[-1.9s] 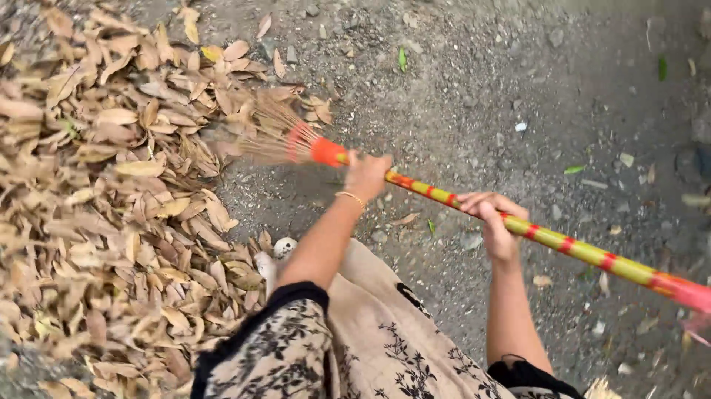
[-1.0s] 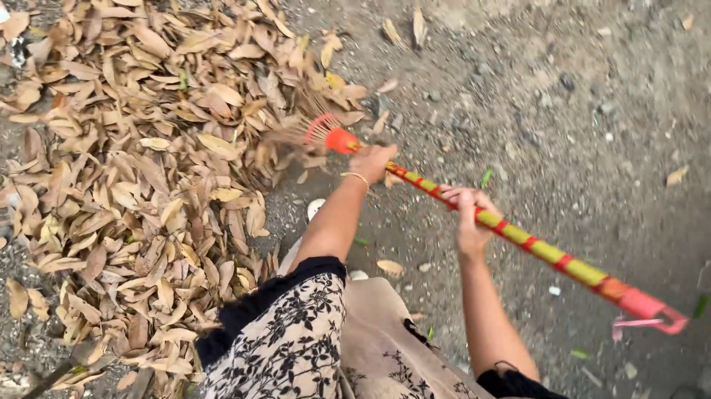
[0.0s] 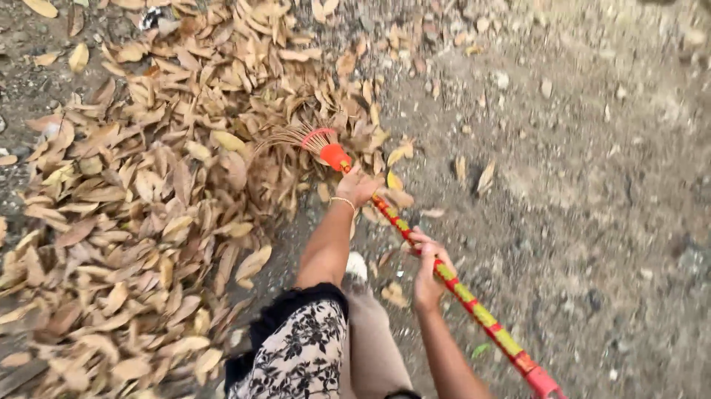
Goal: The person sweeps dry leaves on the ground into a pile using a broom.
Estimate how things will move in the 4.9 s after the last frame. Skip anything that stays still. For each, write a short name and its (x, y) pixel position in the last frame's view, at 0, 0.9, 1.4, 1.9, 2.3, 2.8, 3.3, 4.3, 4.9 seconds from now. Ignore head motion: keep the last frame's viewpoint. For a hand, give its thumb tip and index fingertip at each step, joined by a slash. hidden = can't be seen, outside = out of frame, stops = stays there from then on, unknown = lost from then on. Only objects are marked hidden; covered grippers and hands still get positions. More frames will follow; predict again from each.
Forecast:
broom with red and yellow striped handle: (391, 215) (376, 226) (360, 177) (336, 261) (270, 273) (227, 359) (160, 380) outside outside
pile of dry brown leaves: (178, 177) (169, 202) (113, 252) (116, 270) (101, 280) outside outside outside outside
left hand: (370, 183)/(376, 181) (348, 235)/(350, 225) (347, 147)/(345, 142) (325, 271)/(319, 259) (277, 247)/(267, 244) (250, 326)/(248, 317) (203, 324)/(186, 319) outside outside
right hand: (428, 242)/(416, 242) (408, 202)/(407, 215) (372, 212)/(379, 217) (382, 224)/(387, 232) (259, 316)/(267, 322) outside outside outside outside

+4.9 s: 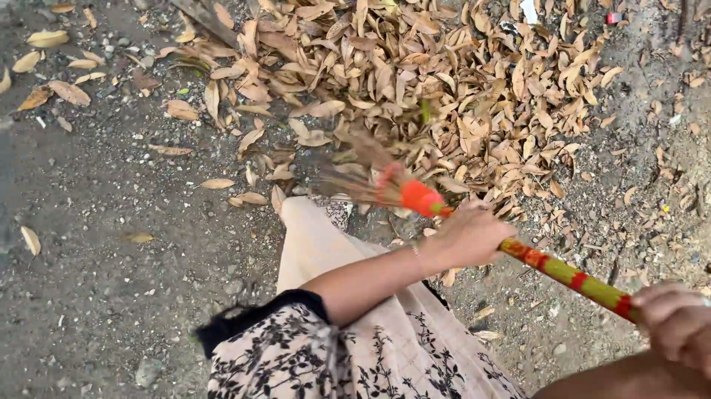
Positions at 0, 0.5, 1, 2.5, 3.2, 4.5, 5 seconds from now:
broom with red and yellow striped handle: (522, 253) (395, 270) (435, 349) (322, 143) (203, 80) (316, 152) (273, 171)
pile of dry brown leaves: (428, 94) (440, 163) (433, 217) (342, 15) (350, 3) outside (355, 36)
left hand: (490, 244)/(493, 241) (378, 245)/(380, 241) (404, 327)/(412, 321) (335, 155)/(342, 145) (218, 97)/(222, 87) (329, 164)/(334, 155) (277, 173)/(279, 167)
right hand: (654, 330)/(639, 328) (423, 304)/(417, 308) outside (289, 145)/(291, 149) (176, 60)/(179, 64) (324, 165)/(307, 177) (255, 167)/(252, 175)

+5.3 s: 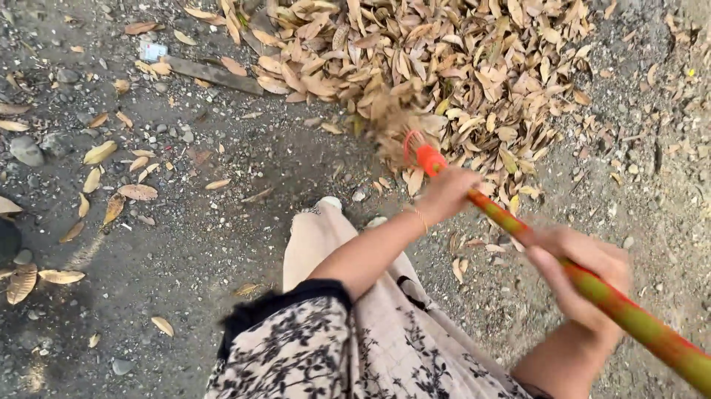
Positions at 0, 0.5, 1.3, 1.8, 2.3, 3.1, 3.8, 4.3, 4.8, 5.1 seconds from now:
broom with red and yellow striped handle: (489, 207) (468, 195) (436, 72) outside outside outside outside outside (532, 103) (489, 96)
pile of dry brown leaves: (439, 72) (469, 59) outside outside outside outside outside outside outside outside
left hand: (476, 194)/(472, 190) (438, 191)/(442, 187) (409, 83)/(413, 80) outside (399, 12)/(404, 3) outside (439, 21)/(440, 12) outside (491, 141)/(490, 140) (458, 109)/(460, 112)
right hand: (539, 250)/(538, 244) (531, 200)/(522, 211) (479, 55)/(477, 63) outside outside outside outside outside (664, 46)/(642, 53) (542, 72)/(527, 79)

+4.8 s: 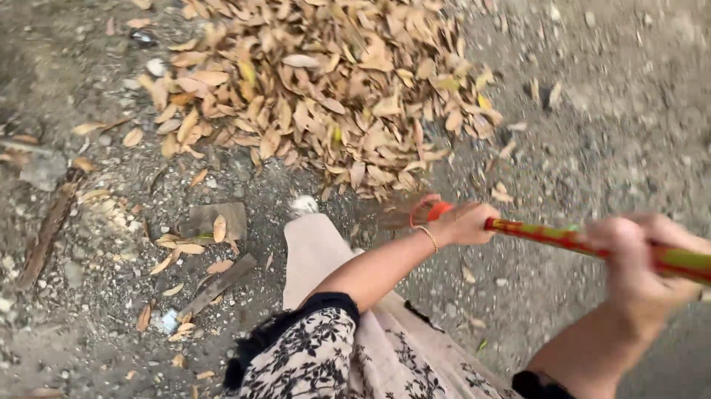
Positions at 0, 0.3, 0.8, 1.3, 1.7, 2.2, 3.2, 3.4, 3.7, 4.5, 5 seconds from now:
broom with red and yellow striped handle: (509, 227) (447, 191) (388, 111) (456, 122) (383, 116) (456, 86) (468, 80) (550, 73) (586, 100) (497, 32) (648, 123)
pile of dry brown leaves: (328, 78) (342, 45) outside outside outside outside outside outside outside outside outside
left hand: (487, 226)/(485, 225) (422, 188)/(425, 187) (370, 90)/(370, 92) (436, 141)/(440, 143) (368, 104)/(368, 107) (435, 84)/(440, 87) (441, 64)/(438, 68) (511, 69)/(510, 71) (546, 126)/(544, 126) (479, 18)/(476, 22) (607, 139)/(611, 136)
right hand: (605, 222)/(593, 235) (489, 195)/(484, 210) (419, 122)/(408, 124) (543, 91)/(526, 105) (409, 111)/(399, 115) (520, 104)/(504, 108) (508, 92)/(500, 91) (618, 74)/(602, 77) (675, 61)/(658, 67) (540, 48)/(531, 48) outside

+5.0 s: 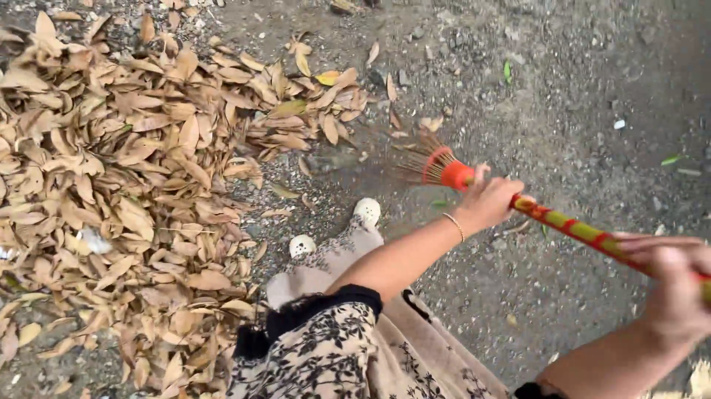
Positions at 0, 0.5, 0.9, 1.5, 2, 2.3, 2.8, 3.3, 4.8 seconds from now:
broom with red and yellow striped handle: (539, 212) (400, 149) (509, 62) (411, 12) (354, 48) outside outside outside outside
pile of dry brown leaves: (139, 183) (172, 191) (167, 157) (81, 113) (73, 138) (65, 103) (115, 88) (91, 92) (41, 119)
left hand: (509, 203)/(508, 198) (357, 137)/(360, 140) (465, 72)/(472, 64) (372, 25)/(378, 25) (329, 59)/(332, 57) (393, 6)/(392, 1) outside outside outside
right hand: (652, 247)/(629, 257) (464, 143)/(457, 148) (620, 19)/(603, 42) outside (403, 6)/(397, 15) outside outside outside outside

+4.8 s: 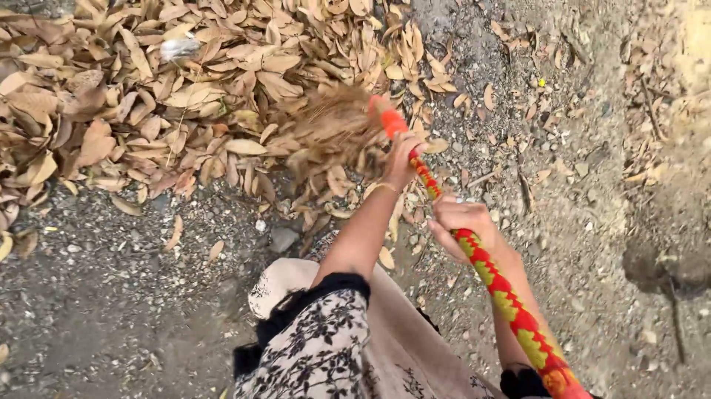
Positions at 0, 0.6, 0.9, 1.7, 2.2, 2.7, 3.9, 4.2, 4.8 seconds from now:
broom with red and yellow striped handle: (427, 180) (451, 230) (407, 205) (460, 229) (504, 196) (485, 192) (481, 138) (464, 192) (483, 111)
pile of dry brown leaves: (200, 89) (210, 125) (217, 113) (234, 129) (233, 118) (262, 104) outside outside outside
left hand: (421, 148)/(424, 141) (416, 236)/(413, 228) (383, 195)/(383, 190) (434, 224)/(437, 227) (477, 186)/(473, 185) (470, 170)/(468, 165) (462, 134)/(472, 130) (434, 216)/(446, 211) (452, 132)/(470, 121)
right hand: (431, 220)/(453, 233) (576, 247)/(572, 254) (438, 218)/(441, 237) (544, 248)/(552, 254) (628, 248)/(630, 253) (522, 242)/(534, 254) (550, 165)/(526, 172) (572, 171)/(558, 189) (567, 96)/(538, 110)

